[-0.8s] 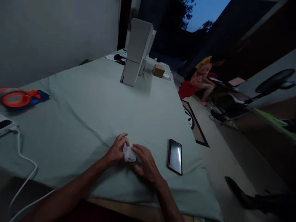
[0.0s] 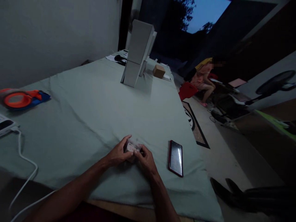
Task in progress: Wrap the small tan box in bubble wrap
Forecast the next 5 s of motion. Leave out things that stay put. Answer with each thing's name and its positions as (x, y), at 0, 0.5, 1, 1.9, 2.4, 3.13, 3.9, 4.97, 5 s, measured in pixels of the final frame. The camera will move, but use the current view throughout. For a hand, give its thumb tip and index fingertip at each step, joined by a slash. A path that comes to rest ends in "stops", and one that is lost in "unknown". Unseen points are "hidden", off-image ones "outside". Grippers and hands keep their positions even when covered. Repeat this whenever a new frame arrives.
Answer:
small tan box: (132, 150) (132, 153) (133, 153) (133, 152) (134, 152) (133, 147) (135, 144) (138, 141) (138, 141)
clear bubble wrap sheet: (133, 147) (132, 150) (132, 151) (132, 150) (133, 150) (132, 144) (133, 143) (135, 140) (135, 140)
left hand: (133, 153)/(132, 136) (130, 151)/(130, 135) (130, 149)/(130, 135) (132, 146)/(132, 136) (131, 147)/(132, 135) (131, 142)/(130, 132) (128, 145)/(125, 133) (130, 153)/(127, 136) (130, 153)/(127, 137)
right hand: (135, 150)/(134, 147) (136, 148)/(133, 147) (135, 144)/(133, 147) (178, 153)/(179, 148) (138, 143)/(137, 141) (135, 146)/(133, 141) (135, 149)/(137, 140) (137, 146)/(139, 138) (137, 146)/(139, 138)

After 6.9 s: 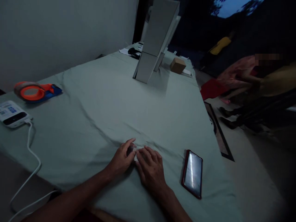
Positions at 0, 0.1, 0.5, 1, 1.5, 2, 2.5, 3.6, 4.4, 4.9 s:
small tan box: (136, 154) (135, 155) (134, 156) (137, 158) (137, 158) (138, 160) (138, 161) (140, 171) (142, 164) (142, 164)
clear bubble wrap sheet: (134, 151) (133, 152) (132, 157) (135, 158) (136, 158) (138, 157) (136, 161) (144, 165) (144, 159) (148, 155)
left hand: (134, 151)/(135, 139) (133, 151)/(134, 139) (131, 157)/(131, 143) (131, 159)/(130, 145) (131, 159)/(130, 145) (131, 161)/(130, 145) (130, 166)/(130, 146) (148, 135)/(146, 141) unknown
right hand: (138, 161)/(135, 153) (138, 161)/(136, 153) (138, 161)/(135, 153) (147, 161)/(148, 151) (146, 158)/(148, 148) (148, 151)/(147, 143) (143, 145)/(142, 145) (153, 143)/(148, 144) (168, 142)/(161, 140) (154, 148)/(150, 141)

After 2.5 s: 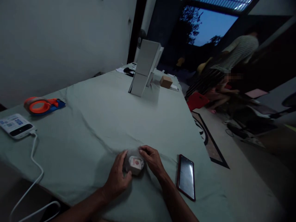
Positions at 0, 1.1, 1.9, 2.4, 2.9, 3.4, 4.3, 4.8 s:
small tan box: (136, 164) (137, 173) (139, 166) (139, 166) (139, 166) (147, 161) (164, 161) (164, 161)
clear bubble wrap sheet: (134, 162) (141, 164) (141, 161) (143, 155) (139, 168) (136, 163) (133, 160) (129, 158)
left hand: (128, 170)/(128, 151) (144, 140)/(142, 146) unknown
right hand: (140, 150)/(138, 150) (148, 148)/(144, 149) (161, 146)/(155, 146) (149, 151)/(145, 146) (147, 180)/(142, 180) (147, 167)/(149, 155) (138, 158)/(135, 150) (138, 157)/(138, 148)

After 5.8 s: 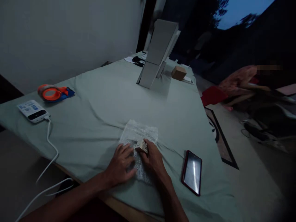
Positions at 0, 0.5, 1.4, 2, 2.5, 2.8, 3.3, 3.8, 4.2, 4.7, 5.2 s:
small tan box: (142, 146) (137, 150) (139, 150) (141, 150) (140, 154) (141, 154) (133, 152) (134, 152) (137, 153) (139, 155) (141, 157)
clear bubble wrap sheet: (138, 150) (138, 150) (138, 144) (141, 139) (142, 143) (142, 142) (139, 142) (137, 143) (142, 142) (146, 143) (148, 151)
left hand: (135, 170)/(138, 158) (128, 167)/(132, 148) (126, 166)/(130, 166) (137, 148)/(137, 145) (137, 149)/(137, 149) (137, 149)/(139, 146) (126, 146)/(129, 139) (125, 146)/(122, 142) (129, 146)/(128, 146) (136, 152)/(140, 151) (138, 157)/(142, 156)
right hand: (142, 150)/(142, 139) (141, 156)/(137, 144) (144, 156)/(146, 141) (146, 148)/(146, 151) (145, 150)/(145, 153) (147, 151)/(146, 149) (139, 156)/(136, 151) (139, 157)/(135, 150) (139, 157)/(135, 150) (141, 159)/(139, 154) (160, 160)/(163, 151)

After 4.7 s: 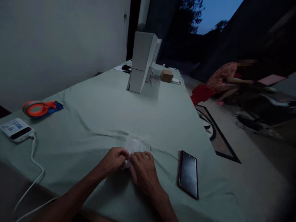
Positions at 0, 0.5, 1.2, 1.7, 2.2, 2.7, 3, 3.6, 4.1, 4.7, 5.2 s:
small tan box: (129, 162) (132, 164) (134, 165) (135, 166) (134, 167) (133, 168) (133, 165) (134, 165) (133, 165) (129, 170) (129, 167)
clear bubble wrap sheet: (134, 149) (138, 157) (137, 152) (135, 150) (134, 147) (135, 151) (135, 150) (135, 150) (134, 151) (129, 167) (129, 165)
left hand: (125, 159)/(129, 157) (128, 165)/(133, 163) (130, 166)/(137, 162) (131, 165)/(137, 159) (131, 162)/(133, 147) (129, 164)/(137, 145) (130, 165)/(136, 144) (130, 165)/(137, 159) (130, 164)/(136, 156) (130, 168)/(132, 157) (124, 168)/(133, 157)
right hand: (132, 166)/(129, 161) (151, 165)/(154, 154) (140, 160)/(145, 149) (138, 157)/(142, 150) (136, 166)/(138, 151) (145, 142)/(145, 129) (142, 137)/(141, 127) (137, 140)/(143, 129) (137, 139)/(137, 137) (136, 177)/(129, 172) (137, 172)/(131, 168)

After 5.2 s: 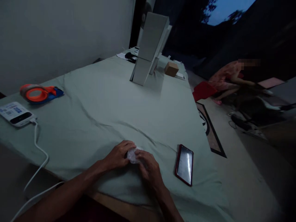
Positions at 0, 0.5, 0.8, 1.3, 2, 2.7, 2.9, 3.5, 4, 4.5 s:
small tan box: (133, 157) (135, 149) (136, 146) (137, 150) stops
clear bubble wrap sheet: (134, 155) (136, 144) (136, 142) (137, 145) (138, 147) (137, 148) (136, 148) (137, 147) (136, 148) (137, 146)
left hand: (128, 158)/(138, 148) (136, 147)/(136, 137) (137, 145)/(136, 130) (135, 144)/(134, 130) (135, 152)/(139, 148) (135, 151)/(138, 146) (135, 151)/(138, 143) (135, 152)/(138, 148) (132, 154)/(134, 148) (135, 153)/(138, 152)
right hand: (141, 162)/(136, 158) (137, 145)/(140, 131) (137, 147)/(140, 133) (138, 147)/(142, 134) (139, 139)/(140, 131) (141, 145)/(136, 139) (142, 152)/(136, 143) (143, 157)/(137, 147) (149, 150)/(146, 144) (141, 137)/(140, 138)

